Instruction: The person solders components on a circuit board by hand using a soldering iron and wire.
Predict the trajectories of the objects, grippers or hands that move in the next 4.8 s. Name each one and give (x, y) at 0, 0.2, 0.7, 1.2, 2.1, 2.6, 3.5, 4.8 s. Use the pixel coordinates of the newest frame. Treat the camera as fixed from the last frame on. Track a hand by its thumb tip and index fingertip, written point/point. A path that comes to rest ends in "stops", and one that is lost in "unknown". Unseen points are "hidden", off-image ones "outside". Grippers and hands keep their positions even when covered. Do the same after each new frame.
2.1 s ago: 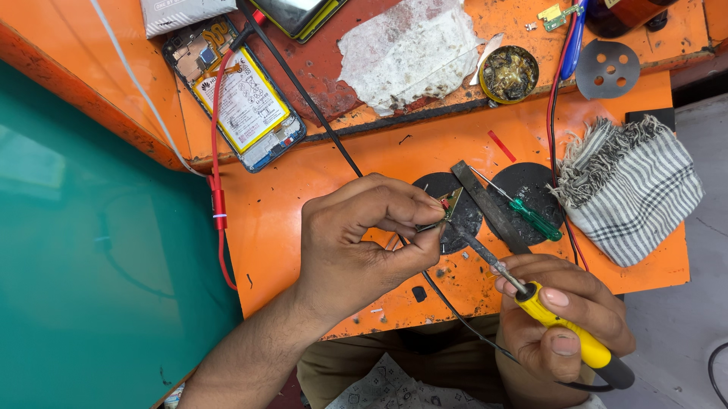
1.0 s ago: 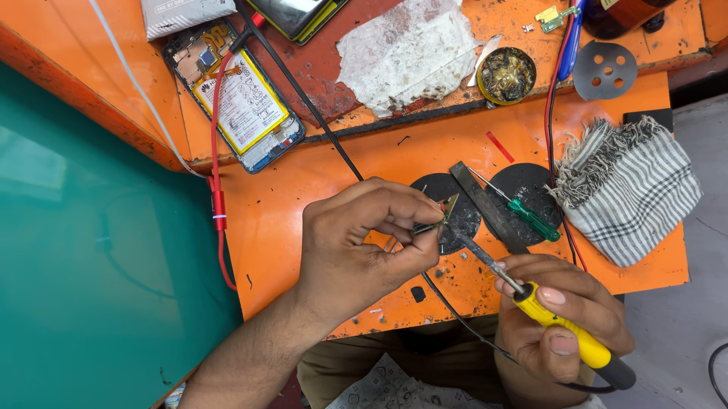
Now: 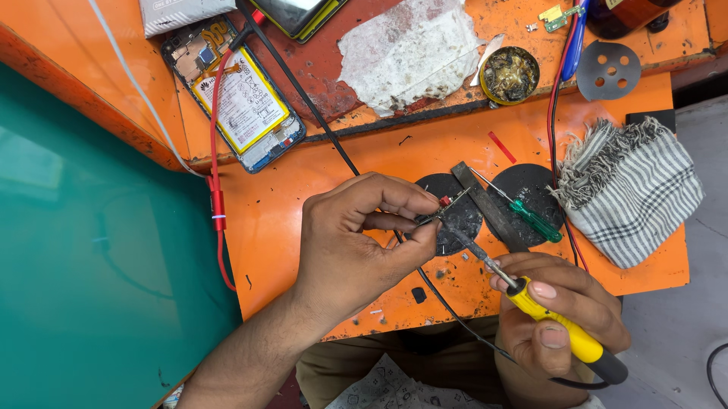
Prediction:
yellow soldering iron: (529, 299) (529, 299) (528, 299) (526, 299) (524, 299) (524, 299) (530, 306) (536, 315)
left hand: (432, 226)/(427, 208) (432, 226)/(427, 208) (431, 226)/(426, 208) (431, 226)/(426, 208) (430, 225)/(425, 207) (429, 227)/(424, 209) (429, 232)/(427, 217) (432, 229)/(426, 226)
right hand: (557, 318)/(546, 284) (556, 318)/(545, 285) (554, 320)/(545, 288) (555, 319)/(543, 285) (553, 320)/(540, 284) (556, 321)/(540, 286) (563, 328)/(557, 292) (570, 344)/(552, 302)

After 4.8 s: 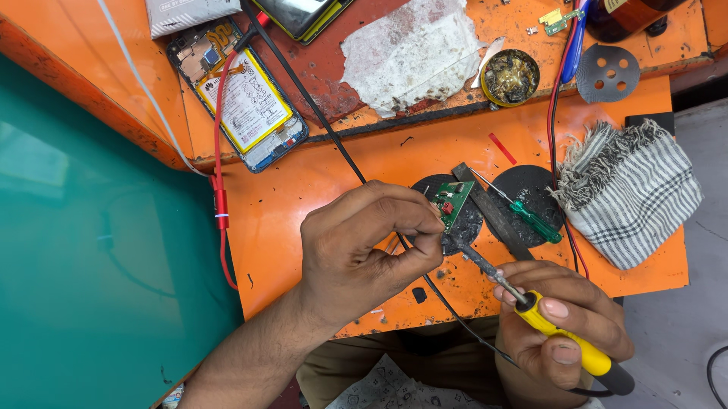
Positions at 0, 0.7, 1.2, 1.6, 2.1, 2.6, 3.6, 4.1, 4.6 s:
yellow soldering iron: (538, 312) (548, 318) (586, 254) (569, 149) (560, 140) (516, 278) (495, 270) stops
small green circuit board: (452, 202) (447, 194) (449, 190) (452, 189) (448, 188) (445, 180) (437, 179) (435, 182) (434, 184)
left hand: (435, 227)/(429, 224) (442, 232)/(426, 234) (453, 227)/(456, 218) (458, 228)/(465, 216) (438, 222)/(451, 200) (436, 204)/(432, 194) (432, 207)/(422, 199) (429, 209)/(421, 160) (428, 209)/(421, 161)
right hand: (572, 342)/(555, 300) (586, 357)/(572, 310) (601, 292)/(625, 265) (562, 170)/(583, 149) (548, 157)/(569, 140) (520, 291)/(534, 266) (495, 282)/(504, 255) stops

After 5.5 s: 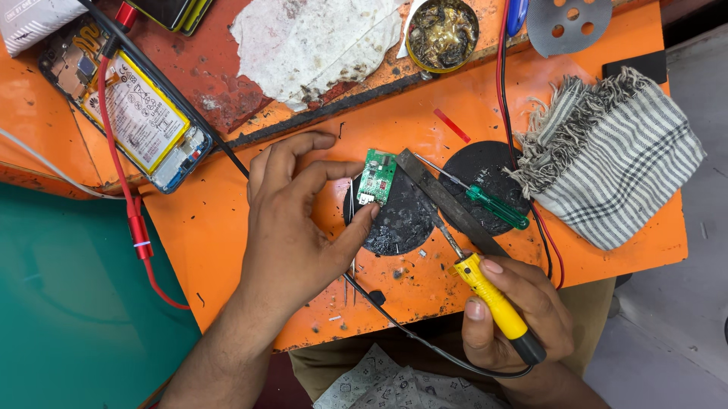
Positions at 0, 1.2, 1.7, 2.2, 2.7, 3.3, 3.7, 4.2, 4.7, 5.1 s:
yellow soldering iron: (474, 274) (488, 264) (474, 293) (433, 286) (437, 296) (430, 294) (425, 291) (421, 293) (430, 297) (440, 305)
small green circuit board: (377, 177) (384, 209) stops
left hand: (369, 211)/(356, 173) (356, 211)/(371, 188) (351, 216)/(357, 201) (348, 225)/(349, 215) (347, 214)/(357, 174) (357, 219)/(367, 195) (360, 218)/(364, 197) (362, 219)/(363, 198) (359, 219)/(363, 196) (356, 211)/(365, 190)
right hand: (476, 295)/(493, 261) (486, 297)/(509, 260) (488, 327)/(503, 280) (435, 311)/(451, 278) (441, 319)/(456, 288) (430, 316)/(448, 287) (423, 312)/(441, 287) (422, 309)/(430, 284) (430, 312)/(441, 290) (437, 323)/(455, 300)

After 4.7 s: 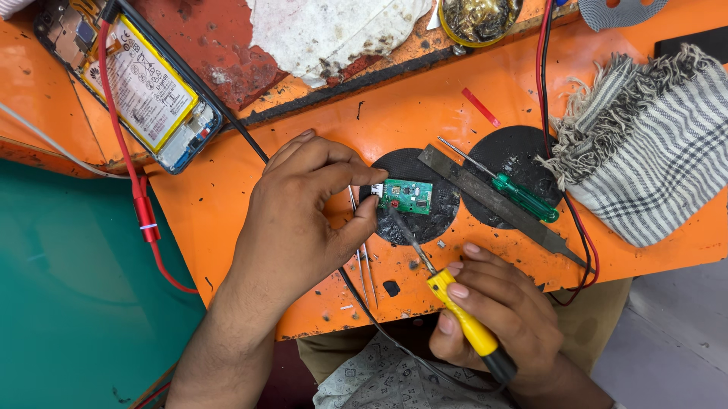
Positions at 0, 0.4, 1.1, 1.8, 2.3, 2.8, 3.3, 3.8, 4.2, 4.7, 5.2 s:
yellow soldering iron: (446, 289) (456, 298) (469, 287) (464, 297) (456, 297) (442, 292) (440, 286) (438, 286) stops
metal tweezers: (362, 250) (362, 250) (362, 250) (290, 210) (290, 204) (292, 219) (291, 222) (285, 223) (289, 225) (288, 227) (291, 231)
left hand: (372, 204)/(377, 179) (370, 196)/(380, 173) (336, 199)/(300, 234) (302, 208)/(292, 215) (325, 213)/(311, 190) (326, 215)/(307, 206) (324, 218)/(308, 209) (319, 217)/(301, 209) (322, 219)/(304, 212) (324, 221)/(309, 215) (325, 223)/(316, 220)
right hand: (445, 304)/(459, 282) (453, 315)/(473, 294) (455, 335)/(481, 293) (436, 308)/(473, 301) (437, 331)/(469, 292) (431, 316)/(454, 289) (430, 306)/(453, 281) (428, 310)/(451, 283) (427, 312)/(450, 283) (424, 310)/(446, 282) (429, 300)/(441, 280)

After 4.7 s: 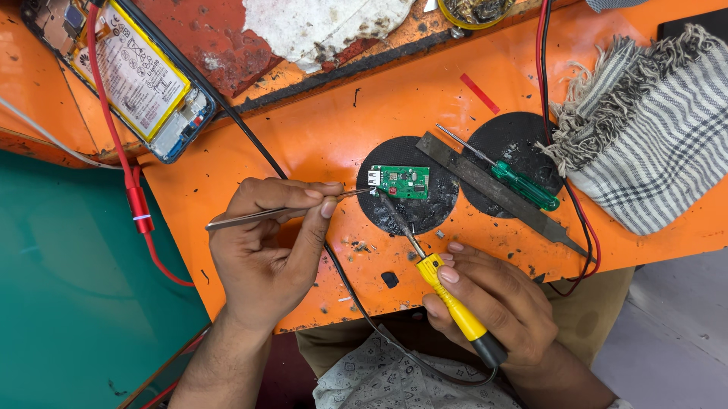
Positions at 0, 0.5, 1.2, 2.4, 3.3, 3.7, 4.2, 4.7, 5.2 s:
yellow soldering iron: (435, 272) (435, 272) (431, 274) (433, 275) (531, 98) (538, 75) (542, 147) (586, 151) (583, 96)
metal tweezers: (289, 210) (292, 214) (293, 220) stops
left hand: (325, 206)/(311, 200) (327, 208)/(317, 204) (328, 209)/(321, 208) (328, 210)/(320, 210) stops
right hand: (425, 298)/(447, 269) (429, 288)/(442, 266) (423, 292)/(439, 268) (425, 293)/(442, 268) (509, 120)/(550, 101) (506, 106)/(553, 77) (515, 188)/(564, 168) (562, 192)/(611, 189) (565, 124)/(604, 112)

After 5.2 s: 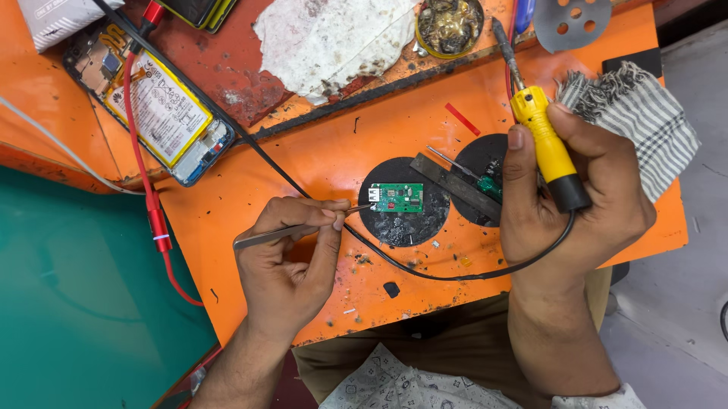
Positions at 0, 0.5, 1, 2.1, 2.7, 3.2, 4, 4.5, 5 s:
yellow soldering iron: (533, 111) (543, 128) (447, 284) (439, 274) stops
right hand: (523, 134)/(550, 123) (537, 156)/(566, 146) (441, 300)/(467, 283) (433, 291)/(458, 276) (434, 291)/(458, 275) (432, 292)/(456, 275) (432, 292)/(454, 274) stops

